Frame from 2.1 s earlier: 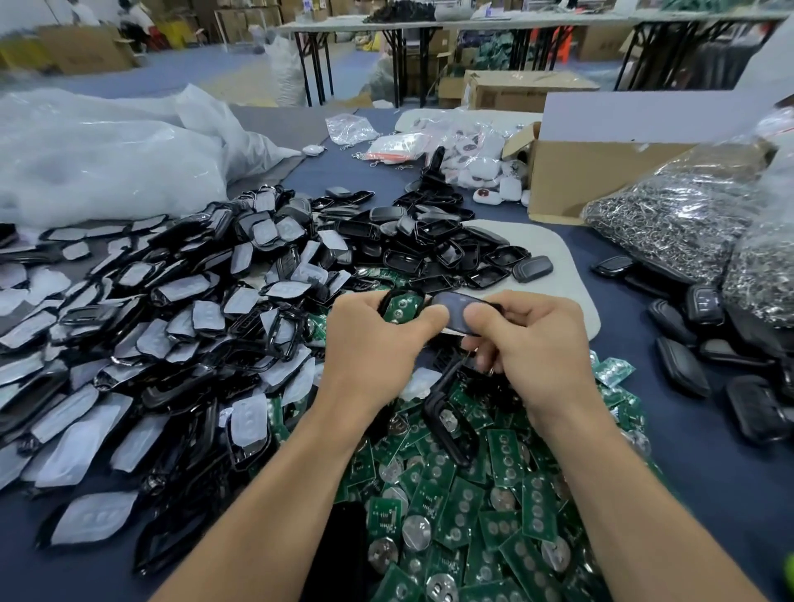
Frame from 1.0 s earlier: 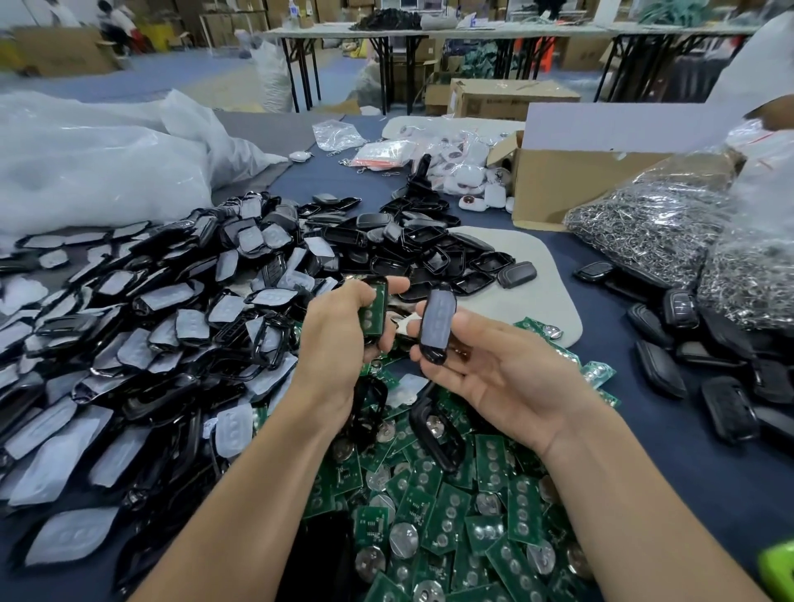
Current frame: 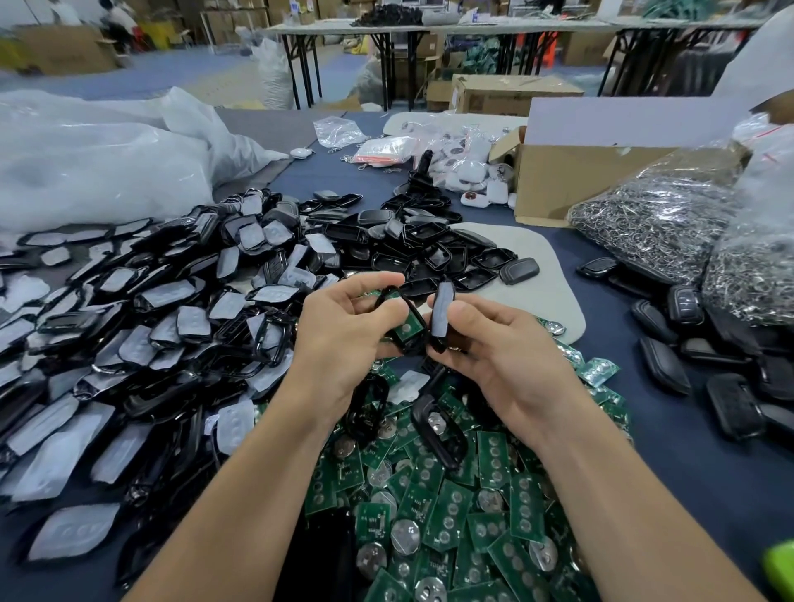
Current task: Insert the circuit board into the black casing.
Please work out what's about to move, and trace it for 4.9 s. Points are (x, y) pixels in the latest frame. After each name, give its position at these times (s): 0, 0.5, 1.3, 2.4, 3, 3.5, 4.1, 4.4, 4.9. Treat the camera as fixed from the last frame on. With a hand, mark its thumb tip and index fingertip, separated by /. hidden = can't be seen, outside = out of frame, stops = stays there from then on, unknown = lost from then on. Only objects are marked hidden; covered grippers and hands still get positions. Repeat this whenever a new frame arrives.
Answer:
black fob casing with fitted circuit board: (402, 319) (410, 320) (427, 321) (432, 315) (436, 319) (432, 315) (432, 311) (432, 314) (425, 314)
black fob cover with gray button pad: (442, 315) (420, 320) (433, 322) (434, 313) (438, 316) (434, 312) (432, 311) stops
left hand: (406, 305)/(406, 281) (394, 299)/(414, 277) (421, 338)/(422, 293) (420, 317)/(425, 296) (414, 325)/(431, 295) (413, 319)/(426, 282) (420, 302)/(419, 271) (426, 329)/(420, 279) (418, 326)/(413, 284)
right hand: (442, 308)/(429, 304) (414, 329)/(412, 309) (430, 341)/(418, 298) (442, 328)/(441, 299) (437, 334)/(440, 304) (442, 321)/(434, 298) (452, 307)/(424, 296) (447, 310)/(422, 305) (426, 337)/(423, 296)

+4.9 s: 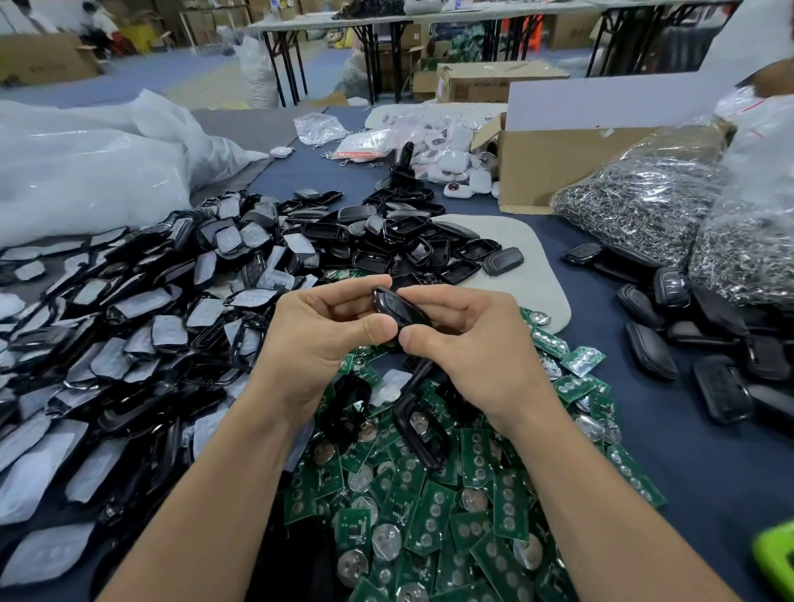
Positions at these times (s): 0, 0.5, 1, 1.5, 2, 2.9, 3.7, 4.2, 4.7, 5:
black fob casing with fitted circuit board: (402, 312) (406, 316) (406, 325) (400, 319) (396, 301) (394, 300) (382, 307) (402, 314) (398, 315) (396, 307)
black fob cover with gray button pad: (403, 310) (408, 315) (407, 323) (401, 318) (399, 301) (395, 300) (383, 307) (403, 314) (399, 315) (397, 308)
left hand: (393, 325)/(388, 281) (398, 336)/(392, 286) (392, 318)/(393, 300) (403, 329)/(401, 292) (383, 271)/(417, 285) (406, 292)/(421, 283) (401, 285)/(414, 288) (399, 310)/(398, 289) (401, 308)/(409, 293) (404, 297)/(409, 290)
right hand: (404, 335)/(400, 293) (411, 341)/(405, 296) (414, 325)/(398, 311) (415, 334)/(404, 306) (391, 328)/(384, 308) (397, 327)/(397, 295) (389, 327)/(383, 287) (404, 321)/(397, 292) (406, 333)/(399, 308) (401, 329)/(397, 301)

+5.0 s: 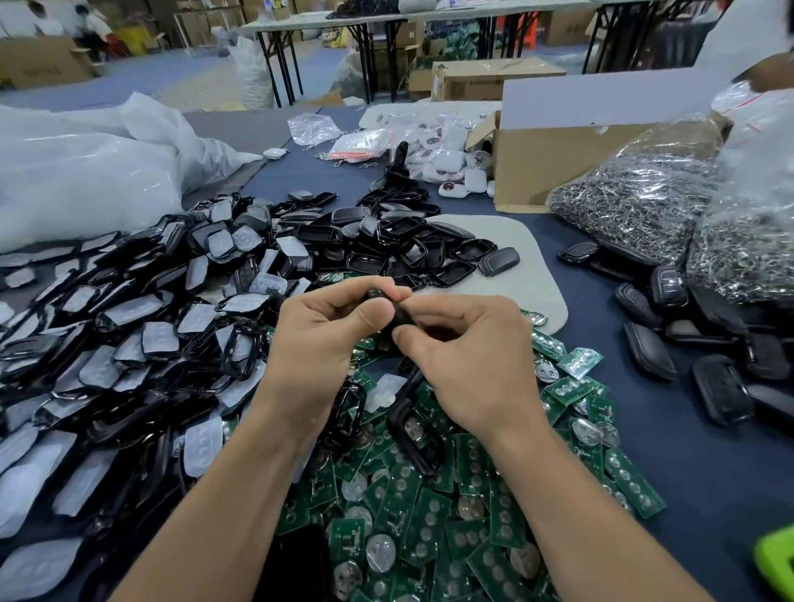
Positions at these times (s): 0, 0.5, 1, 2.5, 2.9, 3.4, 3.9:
black fob casing with fitted circuit board: (390, 312) (406, 318) (398, 313) (399, 307) (391, 314) (398, 299) (396, 304)
black fob cover with gray button pad: (391, 312) (406, 318) (398, 313) (399, 304) (391, 311) (398, 297) (398, 303)
left hand: (398, 301)/(402, 294) (409, 322)/(419, 297) (412, 305)/(429, 289) (415, 314)/(419, 293) (406, 317)/(415, 311) (407, 312)/(411, 282) (406, 328)/(400, 283)
right hand: (395, 333)/(391, 305) (395, 333)/(382, 312) (387, 339)/(381, 325) (409, 322)/(422, 309) (407, 324)/(417, 319) (413, 305)/(413, 299) (402, 340)/(402, 299)

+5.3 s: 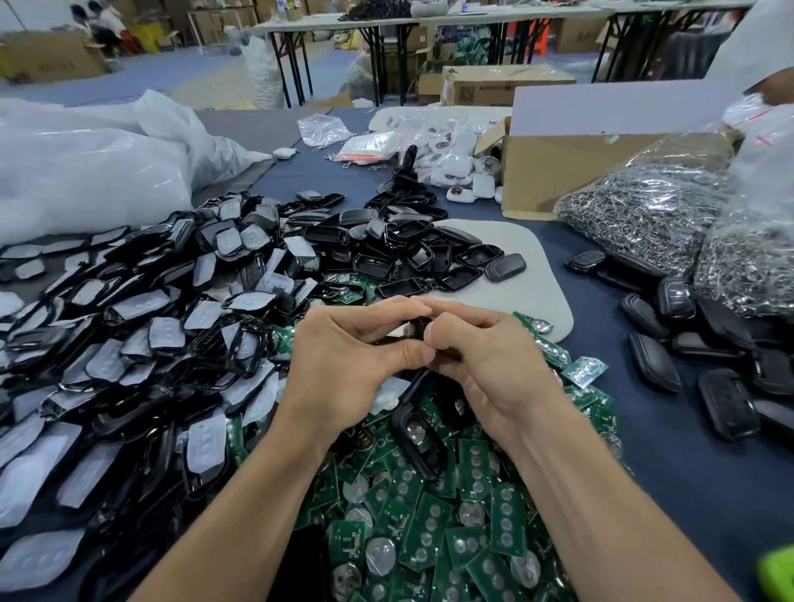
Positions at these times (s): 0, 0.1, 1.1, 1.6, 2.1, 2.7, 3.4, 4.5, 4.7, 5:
black fob casing with fitted circuit board: (419, 330) (420, 330) (407, 310) (404, 300) (408, 313) (394, 315) hidden hidden hidden hidden
black fob cover with gray button pad: (419, 330) (420, 330) (407, 308) (404, 300) (408, 313) (394, 315) hidden hidden hidden hidden
black fob casing: hidden hidden hidden hidden hidden hidden hidden (486, 274) (459, 300) (437, 293)
left hand: (431, 357)/(425, 313) (434, 357)/(426, 311) (405, 319)/(407, 291) (399, 301)/(388, 266) (400, 325)/(406, 281) (389, 326)/(401, 323) (401, 320)/(401, 298) (387, 337)/(418, 318) (364, 328)/(399, 310) (400, 320)/(400, 271)
right hand: (420, 346)/(402, 315) (422, 351)/(402, 319) (438, 326)/(432, 300) (421, 317)/(422, 312) (421, 343)/(423, 346) (420, 343)/(415, 328) (503, 289)/(504, 256) (472, 300)/(502, 242) (459, 302)/(456, 287) (436, 296)/(424, 303)

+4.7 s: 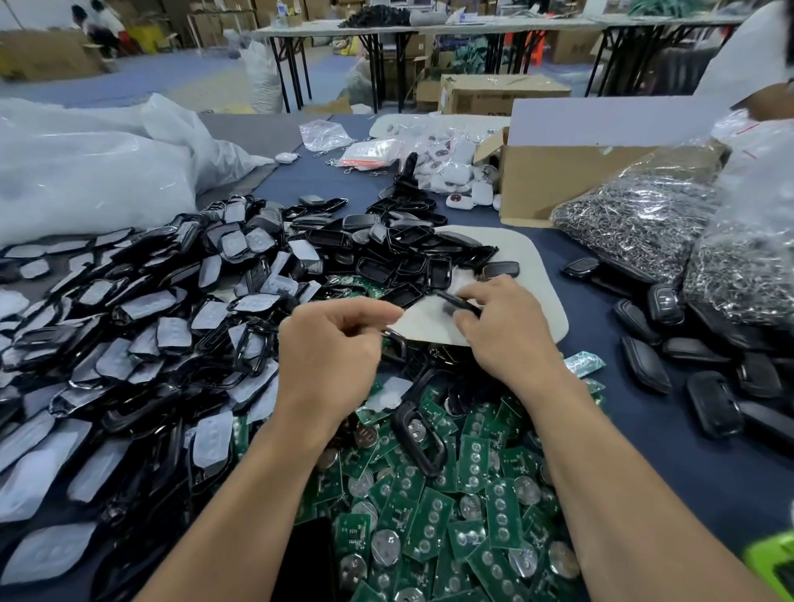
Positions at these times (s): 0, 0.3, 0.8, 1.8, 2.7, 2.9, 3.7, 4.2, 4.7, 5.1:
black fob casing: (459, 303) (440, 295) (385, 302) (430, 417) (415, 334) (409, 328) (436, 330) (436, 329) (434, 330) (432, 335)
green circuit board: hidden hidden hidden (472, 330) (471, 323) (479, 330) (446, 329) (442, 332) (437, 335) (430, 335)
left hand: (368, 329)/(404, 311) (404, 321)/(405, 274) (382, 292)/(382, 284) (448, 363)/(443, 355) (392, 319)/(430, 326) (406, 340)/(418, 312) (420, 337)/(437, 317) (420, 338)/(435, 315) (426, 340)/(431, 314) (427, 342)/(427, 315)
right hand: (459, 305)/(456, 290) (438, 299)/(427, 305) (448, 325)/(445, 333) (473, 342)/(472, 327) (483, 325)/(464, 297) (490, 331)/(464, 309) (457, 318)/(469, 323) (455, 321)/(464, 322) (454, 318)/(462, 331) (446, 318)/(461, 339)

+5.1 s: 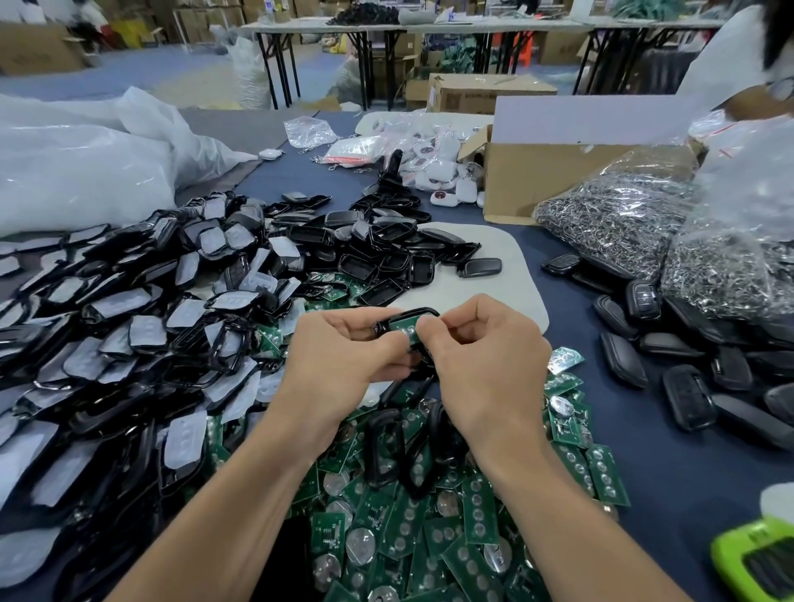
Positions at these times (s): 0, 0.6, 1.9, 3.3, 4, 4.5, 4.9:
black fob casing: (408, 330) (401, 327) (120, 338) (266, 416) (308, 420) (408, 467) (424, 464)
green circuit board: (407, 330) (400, 330) (121, 334) (274, 418) (318, 412) (413, 459) hidden
black fob cover with gray button pad: hidden hidden hidden (355, 376) (423, 411) (438, 461) (447, 464)
left hand: (404, 338)/(405, 311) (393, 335)/(400, 310) (133, 341)/(133, 329) (314, 420)/(316, 398) (350, 428)/(351, 451) (426, 463)/(447, 441) (424, 472)/(460, 446)
right hand: (423, 314)/(437, 335) (410, 314)/(441, 302) (252, 303)/(237, 302) (351, 365)/(329, 418) (429, 420)/(401, 392) (434, 504)/(433, 441) (455, 496)/(444, 432)

